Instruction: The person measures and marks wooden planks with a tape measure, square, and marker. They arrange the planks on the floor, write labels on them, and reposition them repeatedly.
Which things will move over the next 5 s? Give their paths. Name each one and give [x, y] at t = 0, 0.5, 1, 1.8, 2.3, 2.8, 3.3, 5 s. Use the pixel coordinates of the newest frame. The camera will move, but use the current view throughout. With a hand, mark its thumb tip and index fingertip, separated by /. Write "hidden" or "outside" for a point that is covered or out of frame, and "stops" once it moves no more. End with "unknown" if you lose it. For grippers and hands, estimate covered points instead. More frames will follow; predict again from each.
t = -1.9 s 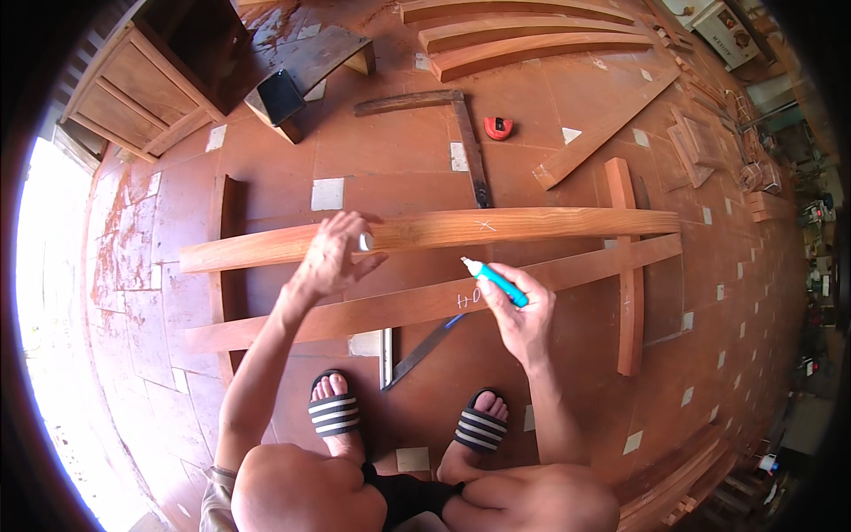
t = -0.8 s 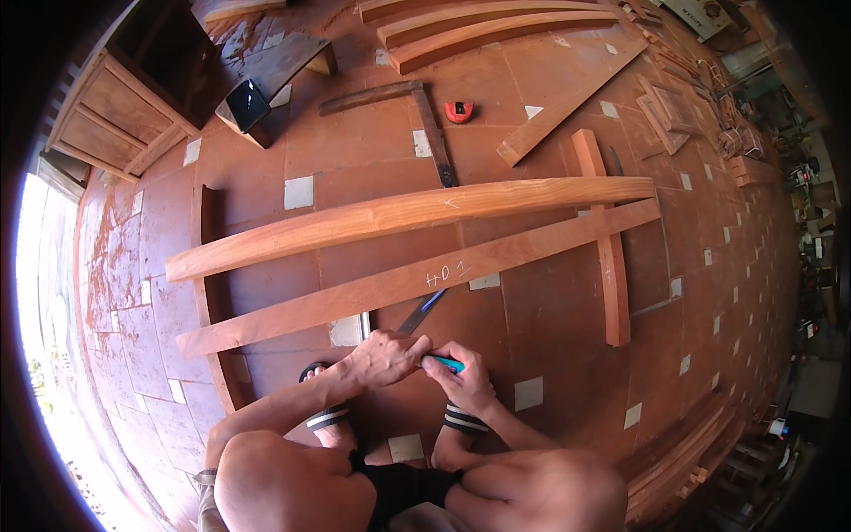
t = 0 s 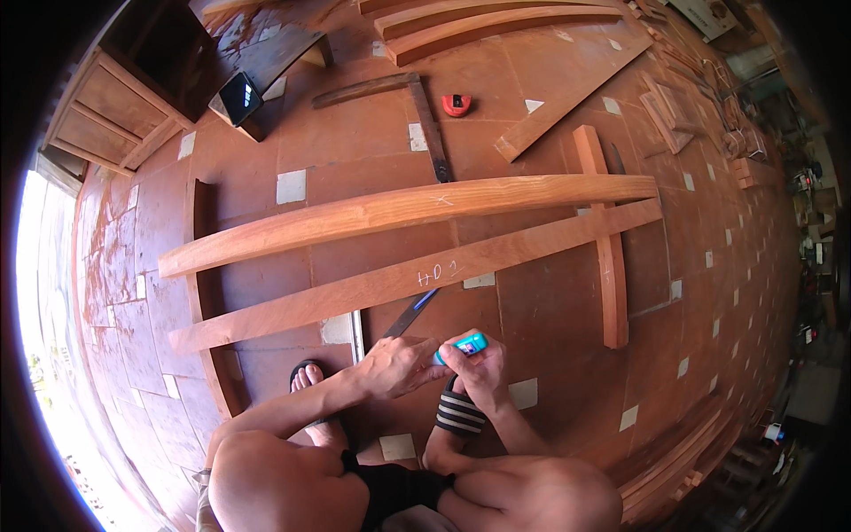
turquoise paint marker: [463, 347] [476, 360] [475, 357] [587, 352] [486, 264] [453, 327] [480, 265] [419, 333]
white marker cap: [437, 358] [449, 375] [448, 374] [415, 402] [419, 378] [404, 334] [349, 293] [380, 334]
left hand: [444, 376]/[432, 360] [456, 389]/[439, 382] [459, 387]/[435, 385] [430, 405]/[414, 402] [428, 389]/[415, 380] [418, 346]/[405, 334] [367, 309]/[347, 283] [388, 339]/[380, 324]
right hand: [443, 348]/[446, 351] [466, 340]/[460, 358] [466, 338]/[459, 356] [598, 327]/[585, 344] [470, 260]/[474, 257] [443, 328]/[440, 322] [464, 261]/[472, 260] [403, 339]/[404, 325]

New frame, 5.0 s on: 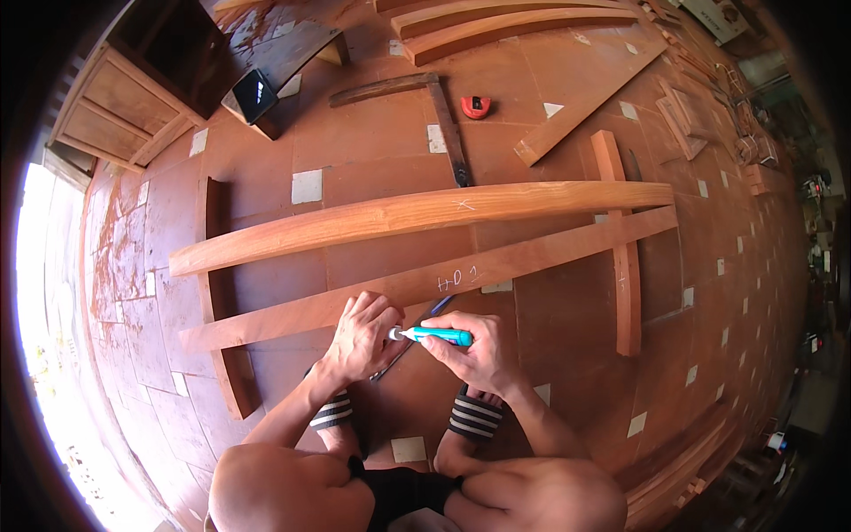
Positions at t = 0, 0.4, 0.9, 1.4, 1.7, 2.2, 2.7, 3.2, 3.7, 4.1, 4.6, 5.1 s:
turquoise paint marker: [440, 335] [429, 374] [432, 360] [490, 319] [491, 323] [489, 319] [501, 330] stops
white marker cap: [396, 334] [426, 324] [454, 315] [478, 307] [482, 307] [482, 309] [482, 307] hidden hidden hidden hidden hidden
curved wooden plank with white label: [408, 287] [408, 287] [408, 287] [398, 282] [399, 270] [399, 255] [402, 251] [406, 305] stops
dark metal scraper blade: [633, 164] [633, 164] [633, 164] [633, 164] [633, 164] [633, 164] [633, 164] [633, 164] [634, 161] [635, 159] [631, 138] [491, 280]
left hand: [405, 339]/[398, 324] [402, 372]/[401, 362] [401, 358]/[401, 342] [365, 314]/[353, 274] [364, 297]/[353, 263] [366, 282]/[354, 247] [355, 277]/[344, 239] [361, 329]/[346, 289] [283, 290]/[271, 260] [239, 373]/[221, 353] [221, 400]/[208, 377] [312, 329]/[308, 297]
right hand: [422, 340]/[423, 325] [408, 375]/[417, 367] [419, 358]/[419, 351] [488, 327]/[493, 316] [485, 328]/[493, 312] [479, 315]/[487, 298] [489, 254]/[503, 213] [494, 311]/[510, 274] [619, 159]/[624, 155] [634, 165]/[639, 163] [630, 136]/[635, 135] [502, 274]/[496, 265]

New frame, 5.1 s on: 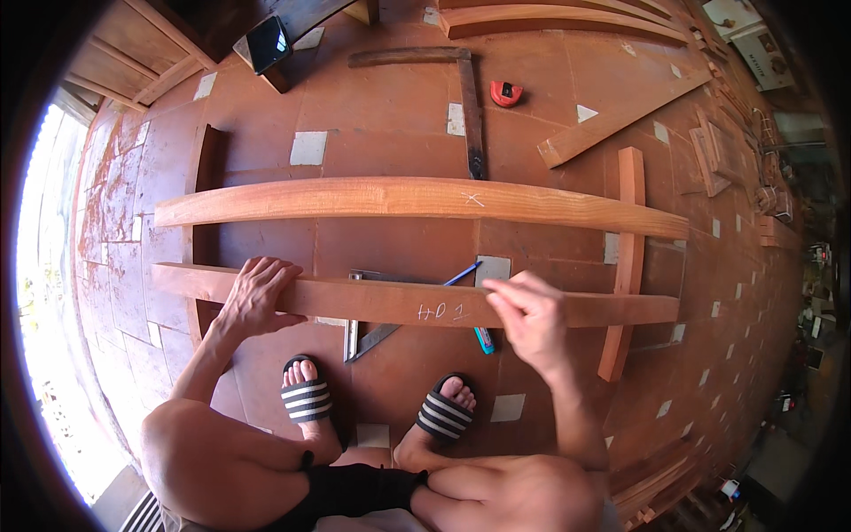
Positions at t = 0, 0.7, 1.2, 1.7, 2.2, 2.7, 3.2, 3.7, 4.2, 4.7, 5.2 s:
dark metal scraper blade: [487, 291] [451, 304] [448, 307] [447, 309] [450, 311] [452, 315] [488, 182] [475, 167] [466, 176] [462, 176] [461, 186]
left hand: [292, 306]/[292, 272] [304, 307]/[297, 274] [307, 309]/[297, 276] [309, 305]/[297, 274] [309, 296]/[296, 272] [309, 253]/[289, 199] [325, 194]/[315, 175] [331, 180]/[305, 182] stops
right hand: [500, 288]/[496, 277] [455, 313]/[451, 305] [457, 313]/[453, 306] [453, 315]/[449, 309] [457, 315]/[454, 308] [452, 324]/[448, 317] [491, 190]/[489, 181] [477, 179]/[475, 178] [472, 181]/[468, 179] [470, 175]/[467, 175] [468, 187]/[466, 187]

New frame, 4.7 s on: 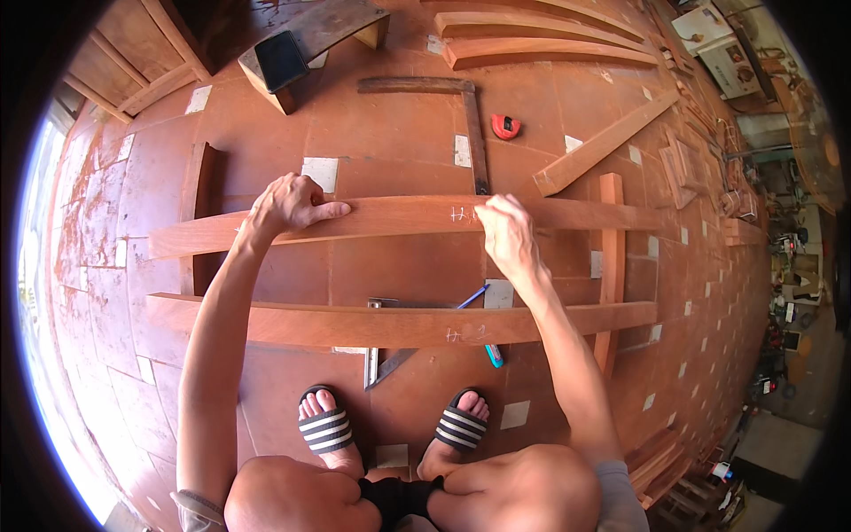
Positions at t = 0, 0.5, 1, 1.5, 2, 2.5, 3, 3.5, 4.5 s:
turquoise paint marker: [493, 354] [493, 354] [493, 354] [493, 354] [493, 354] [492, 354] [464, 371] [484, 380] [556, 237]
white marker cap: hidden hidden hidden hidden hidden [487, 341] [476, 367] [463, 398] [314, 287]
dark metal scraper blade: [479, 209] [478, 217] [486, 212] [490, 211] [449, 148] [435, 163] stops
left hand: [348, 209]/[315, 207] [347, 209]/[314, 207] [347, 208]/[314, 208] [344, 207]/[315, 206] [336, 281]/[327, 262] [412, 397]/[407, 388] [455, 385]/[445, 367] [469, 408]/[455, 412] [330, 296]/[317, 309]
right hand: [485, 207]/[481, 207] [482, 218]/[480, 217] [491, 213]/[487, 211] [499, 210]/[497, 207] [477, 147]/[474, 146] [483, 363]/[496, 345] [467, 380]/[464, 358] [480, 358]/[477, 375] [542, 232]/[534, 233]

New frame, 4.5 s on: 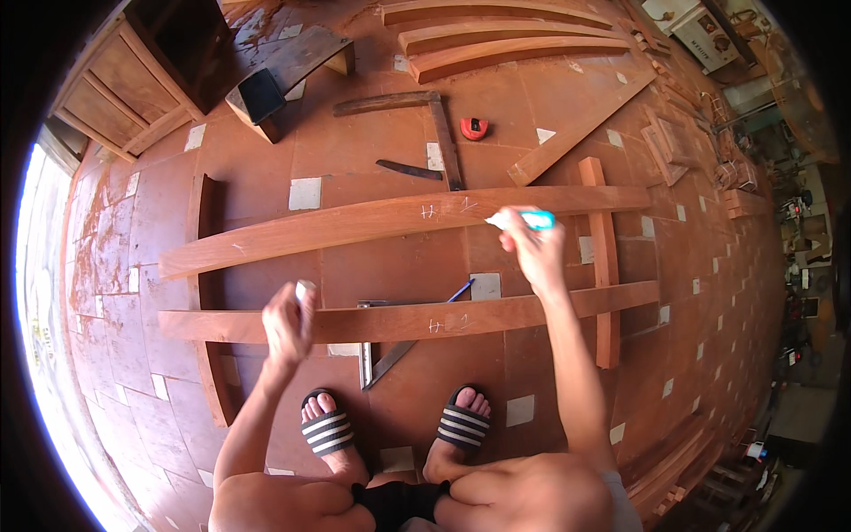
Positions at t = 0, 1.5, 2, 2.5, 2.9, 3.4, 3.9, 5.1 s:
turquoise paint marker: [525, 219] [480, 199] [483, 320] [478, 324] [483, 322] [438, 330] [423, 333] [393, 166]
white marker cap: [304, 291] [307, 280] [308, 279] [309, 278] [308, 277] [372, 317] [384, 327] [381, 161]
left hand: [319, 298]/[309, 312] [316, 279]/[304, 291] [316, 278]/[303, 290] [316, 277]/[303, 290] [316, 277]/[303, 290] [384, 333]/[379, 314] [376, 335]/[383, 306] [263, 267]/[254, 200]
right hand: [510, 217]/[504, 219] [463, 198]/[471, 201] [463, 318]/[470, 317] [461, 320]/[469, 317] [466, 319]/[473, 314] [429, 334]/[428, 317] [416, 330]/[413, 322] [396, 160]/[400, 165]

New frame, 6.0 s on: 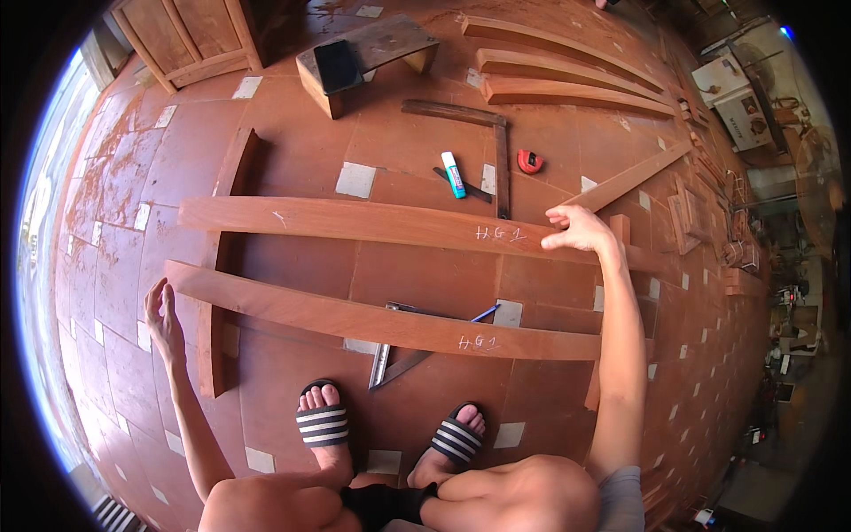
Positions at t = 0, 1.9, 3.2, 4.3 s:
curved wooden plank with X mark and label: [436, 227] [442, 279] [432, 274] [424, 250]
left hand: [166, 286]/[165, 279] [198, 293]/[192, 286] [343, 283]/[345, 236] [350, 257]/[344, 218]
right hand: [548, 247]/[552, 213] [576, 311]/[590, 288] [493, 335]/[513, 302] [484, 339]/[505, 310]

